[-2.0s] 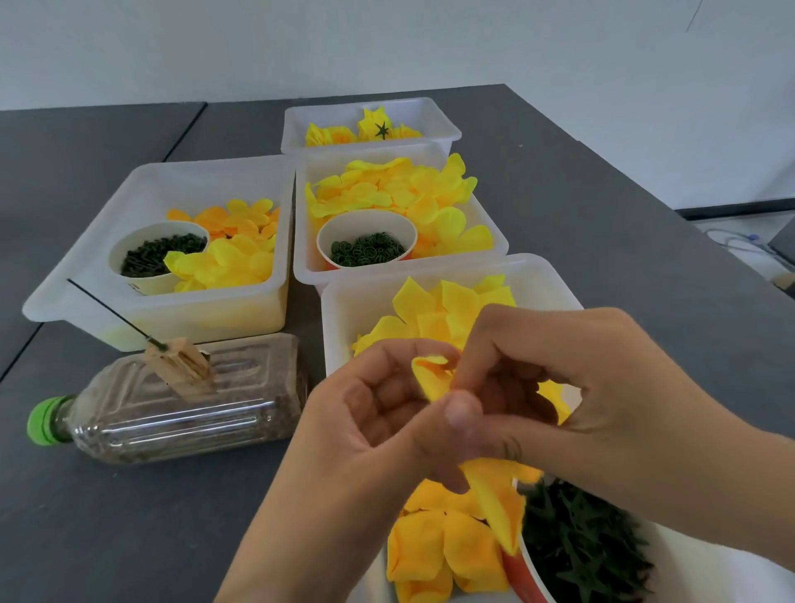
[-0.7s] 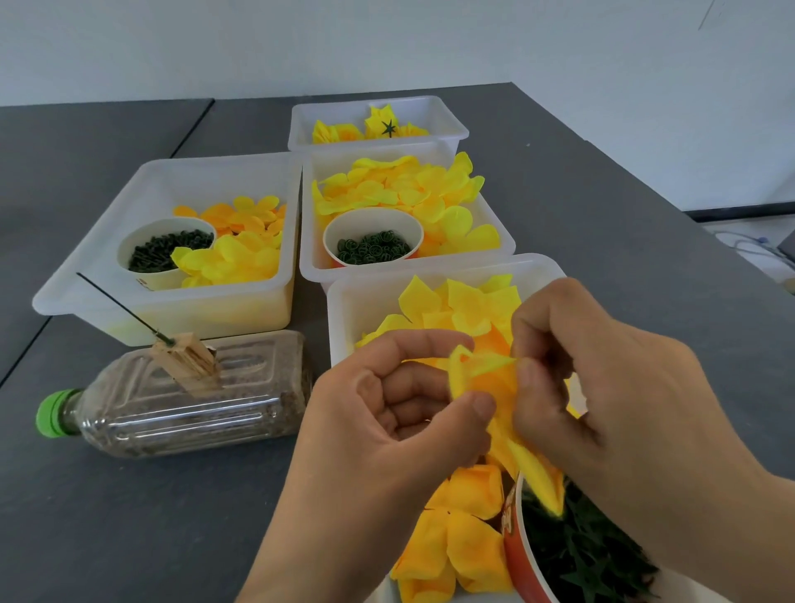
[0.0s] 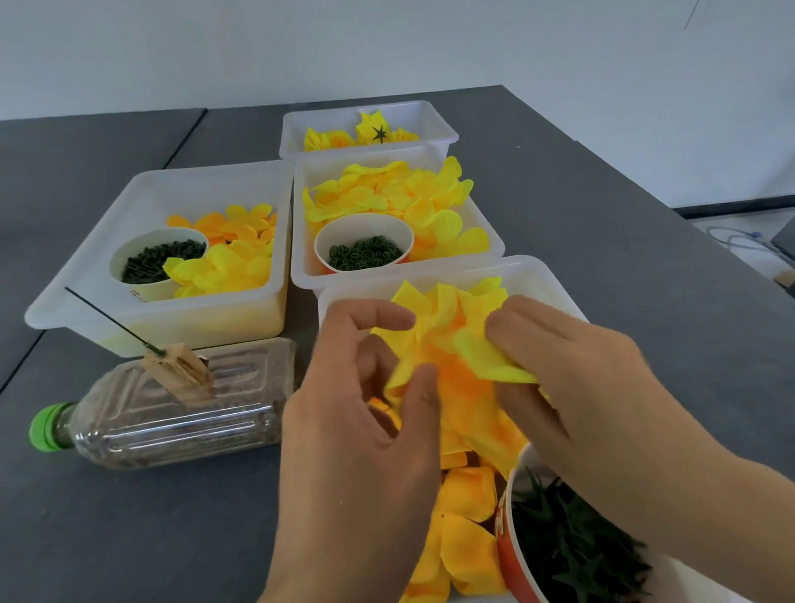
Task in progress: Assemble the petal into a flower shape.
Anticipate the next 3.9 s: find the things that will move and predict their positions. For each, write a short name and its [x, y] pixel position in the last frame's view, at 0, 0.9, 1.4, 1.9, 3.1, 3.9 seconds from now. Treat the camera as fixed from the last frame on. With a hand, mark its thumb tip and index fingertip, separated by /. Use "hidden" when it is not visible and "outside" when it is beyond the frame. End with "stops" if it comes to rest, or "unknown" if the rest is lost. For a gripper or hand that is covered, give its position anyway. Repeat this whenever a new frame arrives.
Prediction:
orange-yellow fabric petal stack: [441, 373] [359, 362] [401, 359] [468, 395] [462, 420] [465, 415]
thin yellow fabric petal: [491, 358] [565, 279] [500, 347] hidden hidden hidden
left hand: [433, 344]/[419, 317] [321, 345]/[309, 325] [370, 326]/[363, 318] [420, 356]/[455, 352] [402, 348]/[460, 342] [404, 354]/[461, 358]
right hand: [486, 365]/[492, 371] [553, 273]/[550, 290] [477, 379]/[466, 339] [428, 435]/[432, 389] [472, 370]/[446, 376] [446, 396]/[473, 406]

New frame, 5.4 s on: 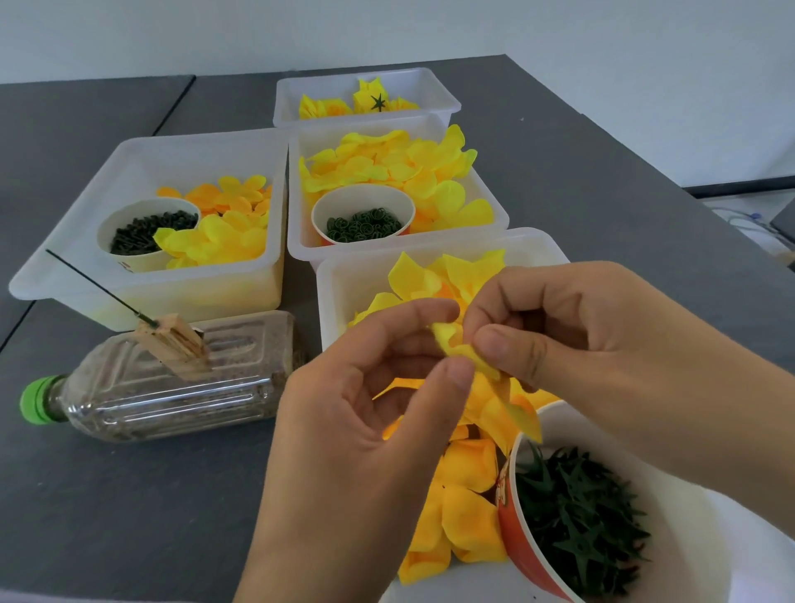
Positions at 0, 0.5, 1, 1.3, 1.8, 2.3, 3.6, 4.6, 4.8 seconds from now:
orange-yellow fabric petal stack: [494, 383] [501, 385] [508, 387] [513, 388] [411, 350] [454, 331] [482, 313] [500, 312] [496, 302]

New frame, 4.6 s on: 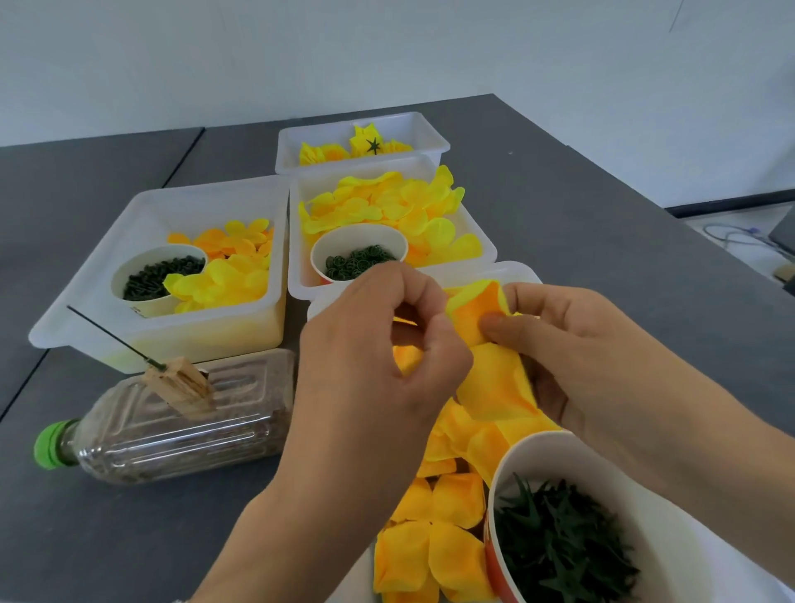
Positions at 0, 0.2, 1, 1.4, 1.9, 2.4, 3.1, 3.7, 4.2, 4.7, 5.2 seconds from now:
orange-yellow fabric petal stack: [478, 348] [473, 339] [511, 325] [492, 328] [514, 357] [665, 288] [545, 341] [498, 320] [502, 347] stops
thin yellow fabric petal: hidden hidden [434, 299] [440, 299] [468, 325] [486, 388] hidden hidden hidden hidden hidden
left hand: [447, 317]/[456, 324] [422, 306]/[441, 323] [384, 306]/[444, 295] [457, 307]/[440, 294] [491, 354]/[479, 377] [553, 339]/[509, 342] [590, 293]/[548, 301] [545, 305]/[501, 298] [542, 320]/[510, 307] unknown
right hand: [471, 321]/[453, 337] [494, 301]/[497, 332] [505, 286]/[559, 322] [468, 291]/[510, 317] [477, 357]/[477, 323] [616, 261]/[654, 277] [501, 382]/[479, 368] [508, 325]/[470, 346] [515, 358]/[480, 376] unknown

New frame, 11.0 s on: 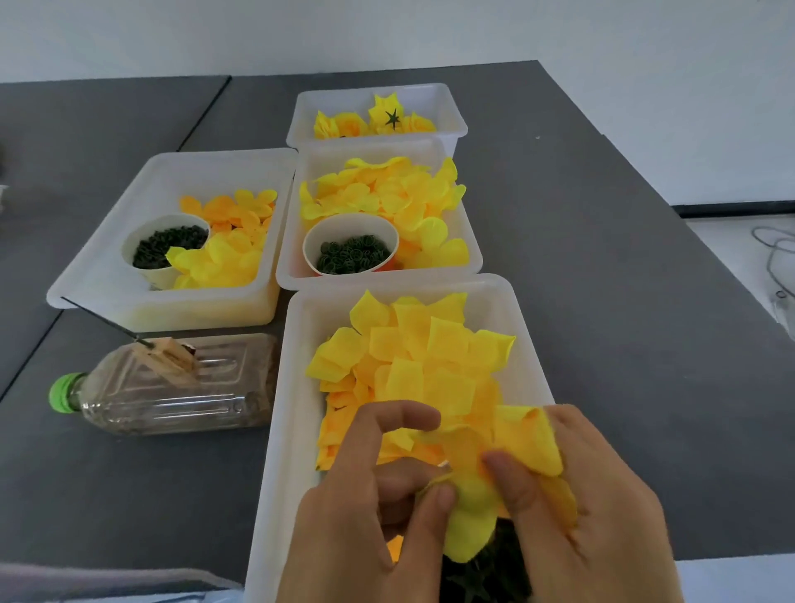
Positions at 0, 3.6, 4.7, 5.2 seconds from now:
orange-yellow fabric petal stack: [503, 460] [441, 295] hidden hidden
left hand: [462, 499]/[458, 438] [452, 276]/[433, 285] unknown

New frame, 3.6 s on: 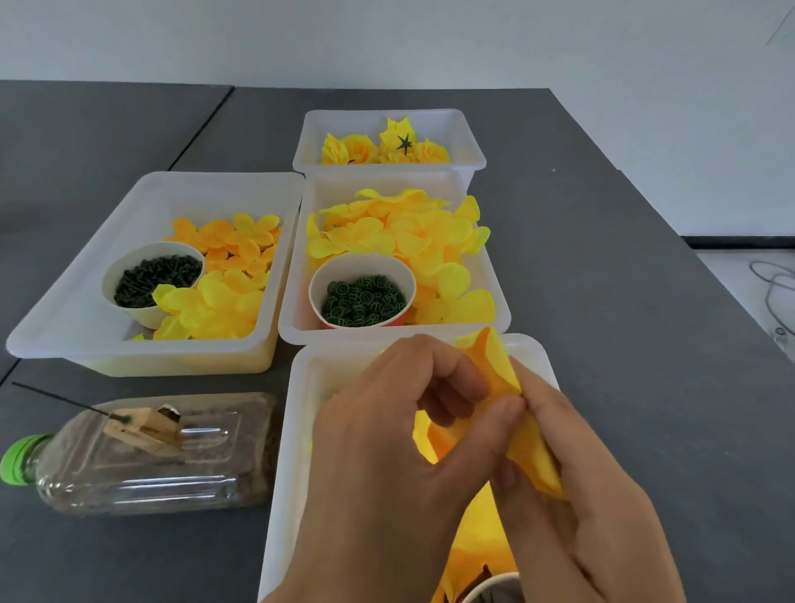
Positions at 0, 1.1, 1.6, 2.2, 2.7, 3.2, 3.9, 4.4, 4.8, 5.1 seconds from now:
orange-yellow fabric petal stack: [503, 416] hidden hidden [467, 415] [464, 459] [507, 412] [584, 405] [645, 399] [593, 407] [531, 379]
thin yellow fabric petal: hidden hidden hidden hidden hidden [455, 424] [425, 410] [408, 403] [448, 430] hidden

